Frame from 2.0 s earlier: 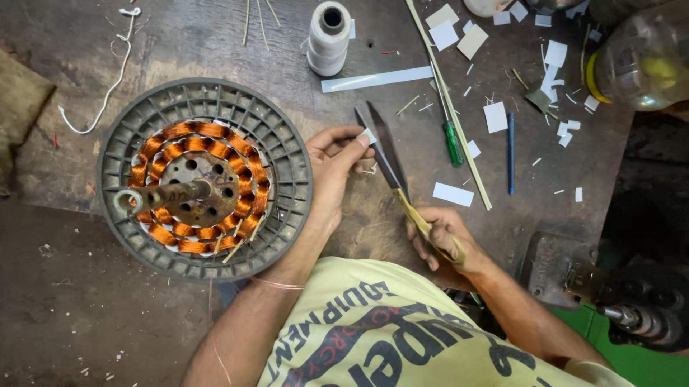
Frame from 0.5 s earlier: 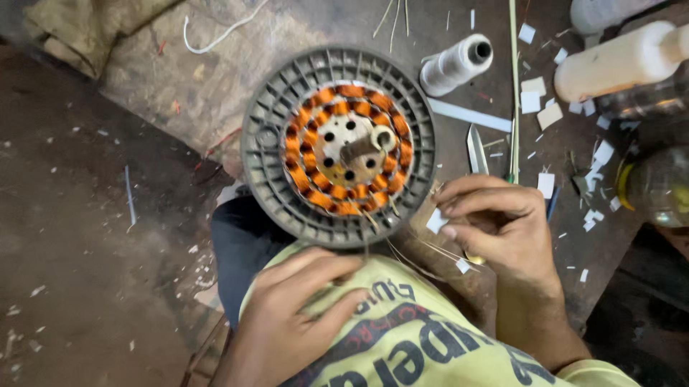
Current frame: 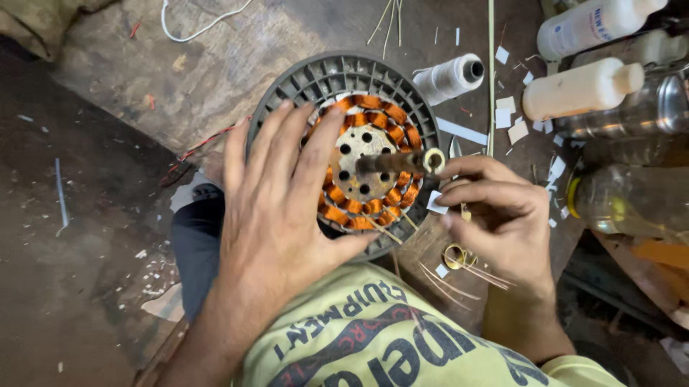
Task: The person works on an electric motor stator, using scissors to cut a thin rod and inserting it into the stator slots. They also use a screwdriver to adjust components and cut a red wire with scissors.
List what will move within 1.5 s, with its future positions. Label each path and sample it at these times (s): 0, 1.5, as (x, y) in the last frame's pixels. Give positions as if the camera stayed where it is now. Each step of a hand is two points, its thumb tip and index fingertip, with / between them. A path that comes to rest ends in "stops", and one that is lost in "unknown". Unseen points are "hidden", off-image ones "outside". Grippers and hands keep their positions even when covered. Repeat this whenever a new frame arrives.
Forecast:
copper-wound motor stator: (364, 163) (347, 165)
left hand: (376, 240)/(328, 112) (376, 240)/(317, 125)
right hand: (444, 222)/(444, 201) (425, 210)/(428, 198)

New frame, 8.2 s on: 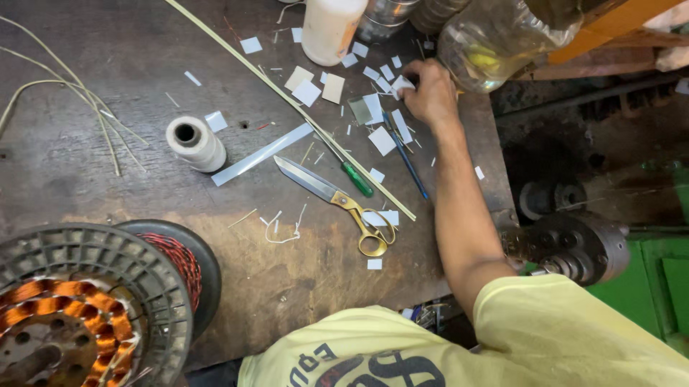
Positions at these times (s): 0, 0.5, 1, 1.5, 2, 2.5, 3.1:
copper-wound motor stator: (52, 346) (52, 346) (74, 330) (108, 293) (156, 260) (175, 242) (177, 245)
white insulation paper square: (403, 86) (423, 123) (423, 123) (423, 123) hidden hidden hidden
short thin rod piece: hidden hidden hidden (417, 83) (341, 134) (174, 248) hidden
right hand: (404, 92)/(409, 75) (426, 110)/(430, 100) (404, 88)/(398, 78) (415, 82)/(417, 72) (304, 138)/(287, 120) (204, 244)/(184, 221) (165, 285)/(110, 281)

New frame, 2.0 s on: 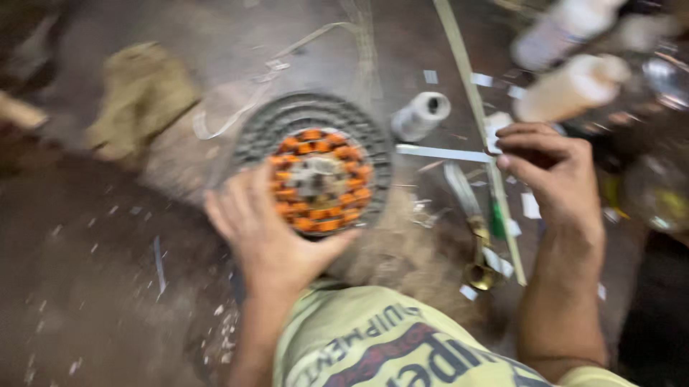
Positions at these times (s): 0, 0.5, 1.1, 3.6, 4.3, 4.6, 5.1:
copper-wound motor stator: (317, 181) (348, 177) (362, 178) hidden (348, 178) (353, 176) (353, 170)
short thin rod piece: (509, 185) (387, 175) hidden hidden hidden hidden hidden
left hand: (355, 231)/(261, 153) (359, 229)/(269, 162) (360, 231)/(273, 162) unknown
right hand: (501, 167)/(502, 147) (409, 185)/(417, 162) (384, 191)/(371, 164) (667, 275)/(676, 269) (369, 159)/(367, 147) (364, 174)/(360, 159) (350, 187)/(349, 174)

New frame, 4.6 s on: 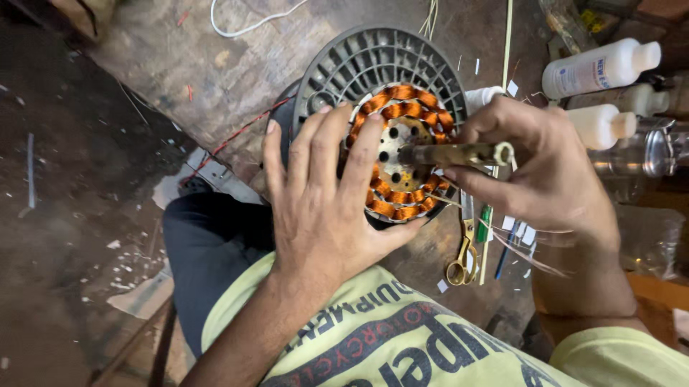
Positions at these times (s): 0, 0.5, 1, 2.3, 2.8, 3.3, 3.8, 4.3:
copper-wound motor stator: (402, 154) (403, 152) (402, 155) hidden hidden (342, 167) (381, 163) (403, 156)
cream plastic bottle: (594, 127) (594, 127) (594, 127) (594, 127) (597, 58) (577, 45) stops
right hand: (459, 166)/(467, 151) (446, 177)/(457, 165) (446, 157)/(430, 156) (576, 132)/(651, 157) (576, 39)/(645, 57) (538, 115)/(545, 106) (522, 113)/(529, 99) (579, 99)/(584, 75)

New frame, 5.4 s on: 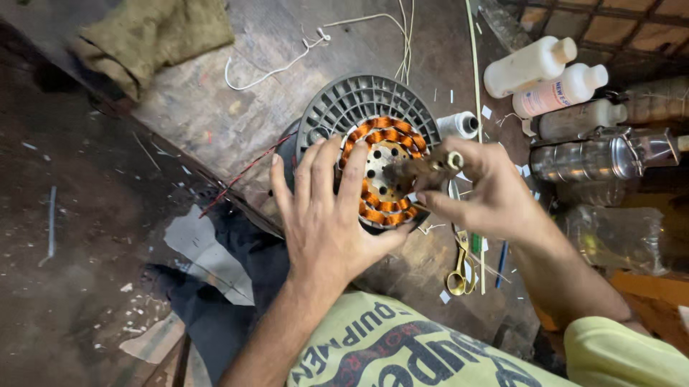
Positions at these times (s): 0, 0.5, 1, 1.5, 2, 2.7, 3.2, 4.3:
copper-wound motor stator: (385, 172) (384, 173) (384, 170) (393, 175) (405, 175) stops
left hand: (406, 224)/(360, 144) (412, 232)/(363, 147) (411, 223)/(363, 140) (376, 234)/(368, 129) (295, 297)/(292, 279) (285, 299)/(289, 303) (259, 291)/(249, 289) (333, 49)/(353, 37)
right hand: (425, 198)/(421, 181) (425, 203)/(429, 167) (416, 196)/(401, 155) (452, 185)/(448, 155) (438, 201)/(437, 195) (578, 197)/(570, 200) (477, 341)/(459, 334) (384, 160)/(390, 111)

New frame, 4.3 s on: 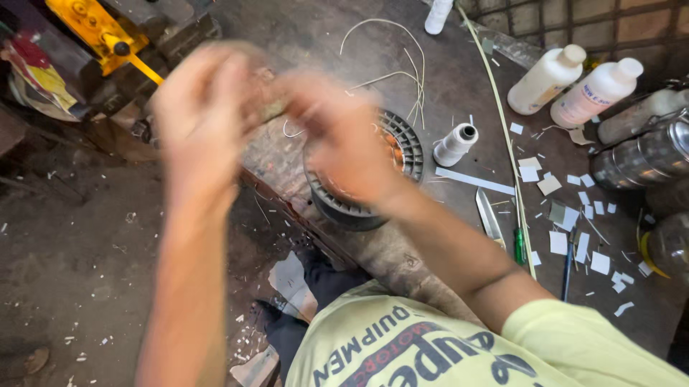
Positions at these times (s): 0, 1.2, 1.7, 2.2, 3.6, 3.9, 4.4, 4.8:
brass-handled scissors: (496, 236) (496, 236) (496, 236) (496, 236) (496, 255) (516, 241) (347, 257) (271, 267)
copper-wound motor stator: (375, 156) (369, 162) (368, 165) (358, 160) stops
red and black twisted wire: hidden hidden hidden (320, 227) (330, 242) (343, 237) (314, 244) (253, 241)
left hand: (241, 69)/(256, 65) (364, 139)/(364, 123) (381, 138)/(378, 115) (278, 279)/(294, 252) (296, 249)/(303, 238) (304, 247)/(309, 240) (266, 278)/(268, 267) (211, 318)/(213, 304)
right hand: (305, 128)/(272, 89) (402, 182)/(369, 167) (412, 181)/(385, 159) (300, 282)/(279, 256) (497, 293)/(503, 272) (526, 259)/(520, 280) (388, 281)/(382, 285) (308, 276)/(316, 288)

